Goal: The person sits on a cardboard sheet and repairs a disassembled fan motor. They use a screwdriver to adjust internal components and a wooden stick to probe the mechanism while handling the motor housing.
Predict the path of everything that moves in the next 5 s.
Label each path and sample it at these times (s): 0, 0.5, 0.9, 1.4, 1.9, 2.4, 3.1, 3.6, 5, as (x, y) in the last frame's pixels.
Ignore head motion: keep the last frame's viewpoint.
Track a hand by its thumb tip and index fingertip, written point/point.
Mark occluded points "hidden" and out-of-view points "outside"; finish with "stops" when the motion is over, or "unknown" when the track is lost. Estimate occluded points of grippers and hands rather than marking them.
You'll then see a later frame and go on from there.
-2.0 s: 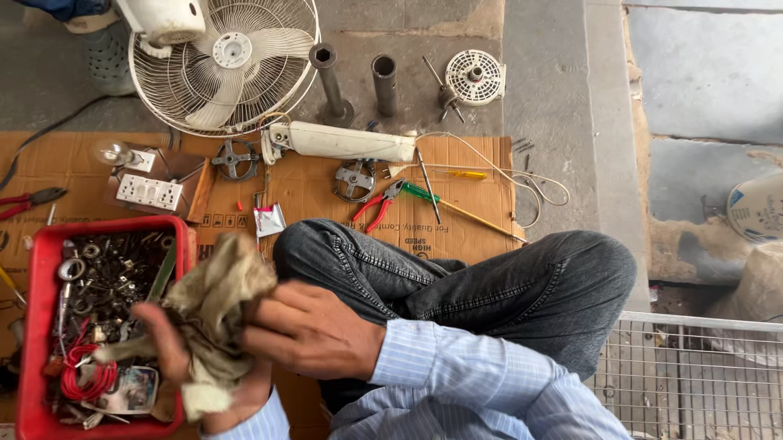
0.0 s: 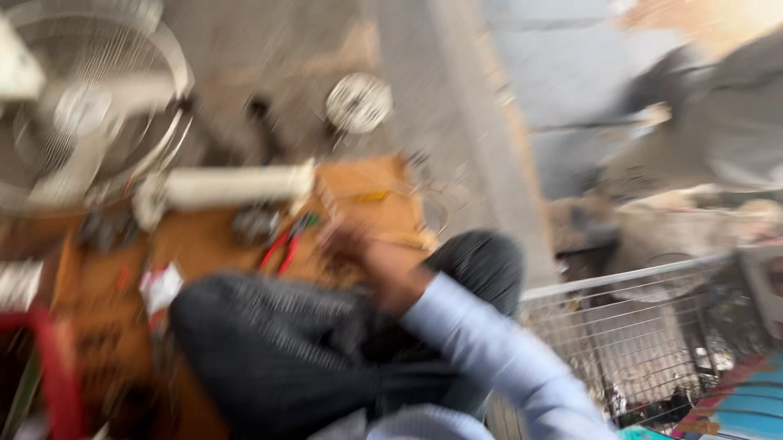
round metal motor end housing: (257, 224) (257, 224) (257, 224) (245, 199) (239, 198) (319, 226) (324, 244) stops
small yellow screwdriver: (365, 197) (365, 197) (365, 197) (370, 184) (374, 197) (376, 188) (369, 150) (373, 156) (320, 179)
silver and pink foil sachet: (160, 288) (160, 288) (160, 288) (160, 288) (160, 288) (160, 288) (150, 252) (100, 197) (280, 110)
left hand: (186, 331)/(132, 314) (167, 290)/(121, 279) (286, 214)/(236, 187) (277, 216)/(227, 190) (236, 209)/(255, 189) (310, 219)/(321, 221) (209, 266)/(156, 243) (229, 198)/(228, 186) (324, 187)/(330, 183)
right hand: (342, 245)/(328, 244) (348, 177)/(338, 171) (352, 239)/(351, 227) (387, 181)/(384, 177) (390, 202)/(390, 185) (387, 192)/(387, 181) (391, 156)/(381, 146) (362, 175)/(360, 159) (339, 187)/(328, 173)

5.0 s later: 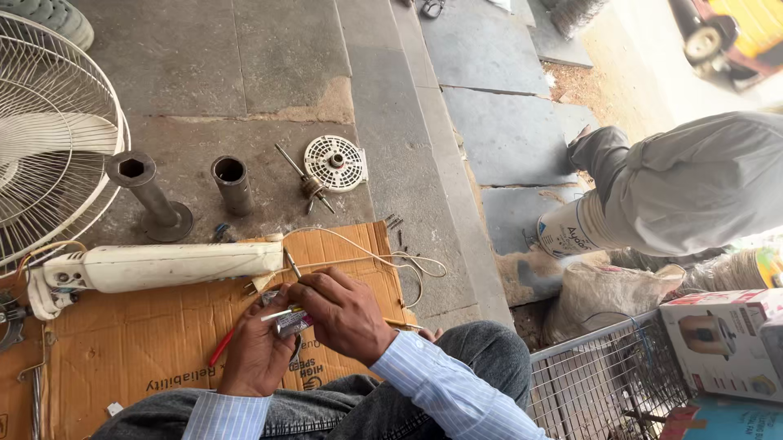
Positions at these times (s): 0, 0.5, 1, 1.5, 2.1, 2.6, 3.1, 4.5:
small yellow screwdriver: (291, 309) (310, 276) (311, 286) (309, 283) (313, 289) (387, 228) (321, 279) (352, 259)
silver and pink foil sachet: (291, 323) (247, 293) (266, 295) (268, 298) (278, 304) (267, 307) (267, 313) (282, 287)
left hand: (280, 291)/(286, 284) (260, 280)/(258, 279) (277, 279)/(272, 276) (278, 283)/(275, 278) (287, 289)/(284, 285) (283, 300)/(280, 295) (269, 297)/(272, 299) (284, 296)/(283, 280)
right hand: (306, 303)/(294, 289) (312, 292)/(298, 267) (317, 296)/(306, 284) (316, 299)/(309, 291) (321, 299)/(310, 292) (359, 235)/(354, 225) (289, 301)/(288, 288) (308, 274)/(324, 269)

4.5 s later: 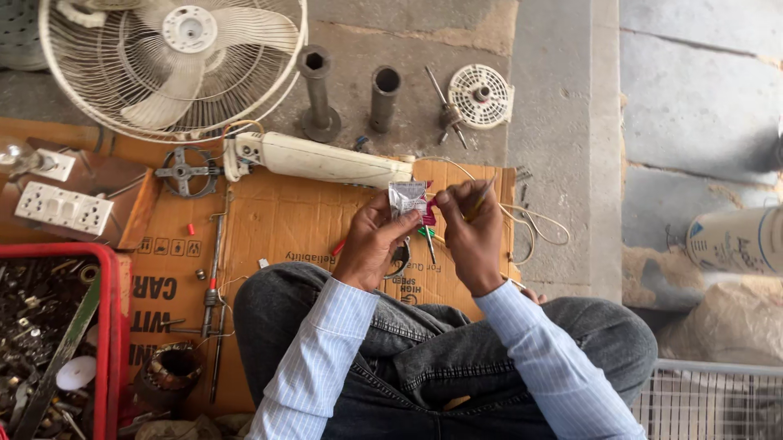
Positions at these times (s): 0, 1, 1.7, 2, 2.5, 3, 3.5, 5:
round metal motor end housing: (396, 257) (396, 257) (396, 257) (396, 257) (396, 257) (396, 257) (396, 257) (407, 221)
small yellow screwdriver: (485, 193) (466, 194) (461, 196) (456, 201) (452, 197) (444, 198) (461, 186) hidden
silver and pink foil sachet: (411, 202) (406, 198) (407, 210) (405, 215) (397, 215) (284, 209) (283, 246) (283, 246)
left hand: (410, 211)/(412, 197) (408, 205)/(410, 193) (407, 211)/(407, 201) (406, 209)/(408, 197) (408, 210)/(404, 207) (284, 217)/(288, 209) (358, 228)/(337, 218) (400, 224)/(386, 199)
right hand: (438, 196)/(453, 196) (426, 210)/(433, 186) (430, 214)/(427, 195) (430, 211)/(421, 200) (424, 214)/(418, 203) (421, 208)/(427, 199) (435, 204)/(440, 191) (420, 236)/(423, 228)

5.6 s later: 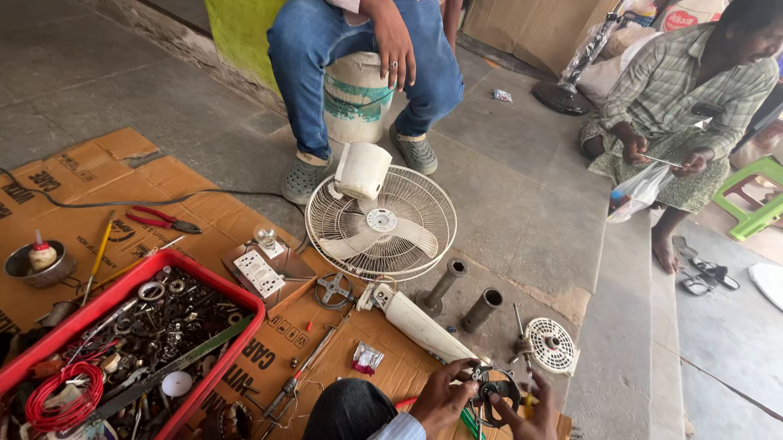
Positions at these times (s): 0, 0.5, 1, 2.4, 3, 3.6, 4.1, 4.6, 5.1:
small yellow screwdriver: (529, 394) (525, 397) (520, 400) (515, 397) (511, 392) (513, 391) (516, 394) (522, 392) hidden
left hand: (474, 386)/(479, 367) (477, 384)/(481, 369) (478, 377)/(479, 367) (487, 389)/(483, 368) (477, 374)/(477, 363) (480, 377)/(481, 365) (484, 380)/(485, 366) (474, 364)/(490, 367) (485, 370)/(494, 371)
right hand: (494, 398)/(529, 371) (495, 397)/(495, 380) (492, 395)/(492, 381) (480, 389)/(481, 381) (478, 394)/(479, 381) (485, 392)/(483, 378) (490, 392)/(488, 379) (488, 390)/(491, 379) (532, 384)/(548, 371)

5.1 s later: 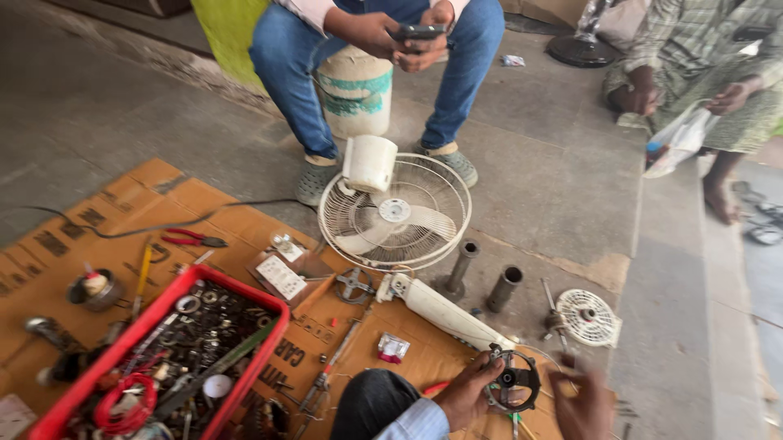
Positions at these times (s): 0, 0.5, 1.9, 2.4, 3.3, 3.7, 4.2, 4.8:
round metal motor end housing: (510, 380) (468, 340) (498, 339) (499, 339) (496, 339) (467, 321) (483, 322) (509, 348)
small yellow screwdriver: hidden hidden (519, 356) (521, 360) (539, 361) (532, 401) (540, 359) (526, 369)
left hand: (498, 358)/(508, 358) (442, 328)/(457, 321) (469, 312)/(498, 305) (471, 316)/(499, 312) (472, 319)/(483, 319) (444, 304)/(454, 293) (460, 315)/(476, 295) (490, 336)/(500, 318)
right hand: (548, 367)/(564, 352) (518, 403)/(524, 394) (527, 370)/(534, 363) (528, 371)/(536, 368) (544, 374)/(555, 363) (524, 401)/(522, 387) (537, 368)/(539, 353) (527, 377)/(524, 364)

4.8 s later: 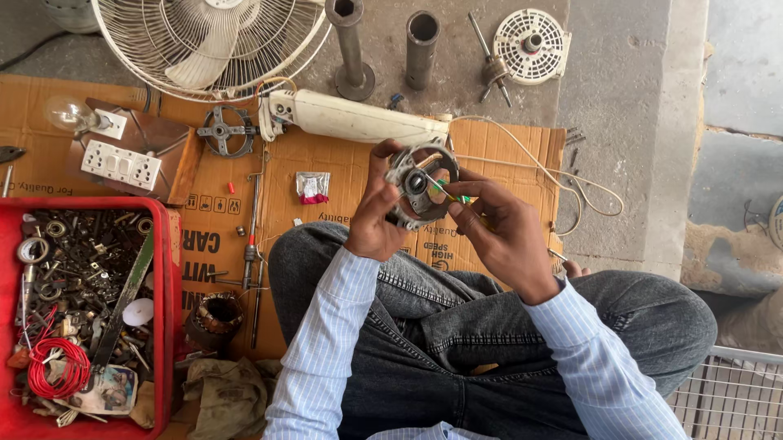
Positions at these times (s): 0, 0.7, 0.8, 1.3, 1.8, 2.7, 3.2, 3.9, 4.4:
round metal motor end housing: (421, 183) (361, 222) (356, 226) (359, 228) (360, 229) (361, 230) (364, 229) (364, 229) (355, 226)
small yellow screwdriver: (450, 198) (408, 245) (402, 250) (391, 244) (398, 246) (397, 245) (398, 248) (412, 241) hidden
left hand: (391, 182)/(403, 144) (312, 210)/(353, 182) (308, 218)/(347, 192) (318, 218)/(354, 192) (321, 207)/(362, 190) (328, 210)/(364, 193) (335, 205)/(369, 196) (323, 206)/(359, 198) (298, 221)/(339, 196)
right hand: (452, 209)/(447, 190) (399, 250)/(388, 232) (395, 255)/(384, 238) (392, 253)/(380, 235) (399, 255)/(381, 234) (398, 256)/(385, 237) (394, 254)/(385, 236) (402, 244)/(390, 225) (511, 178)/(489, 162)

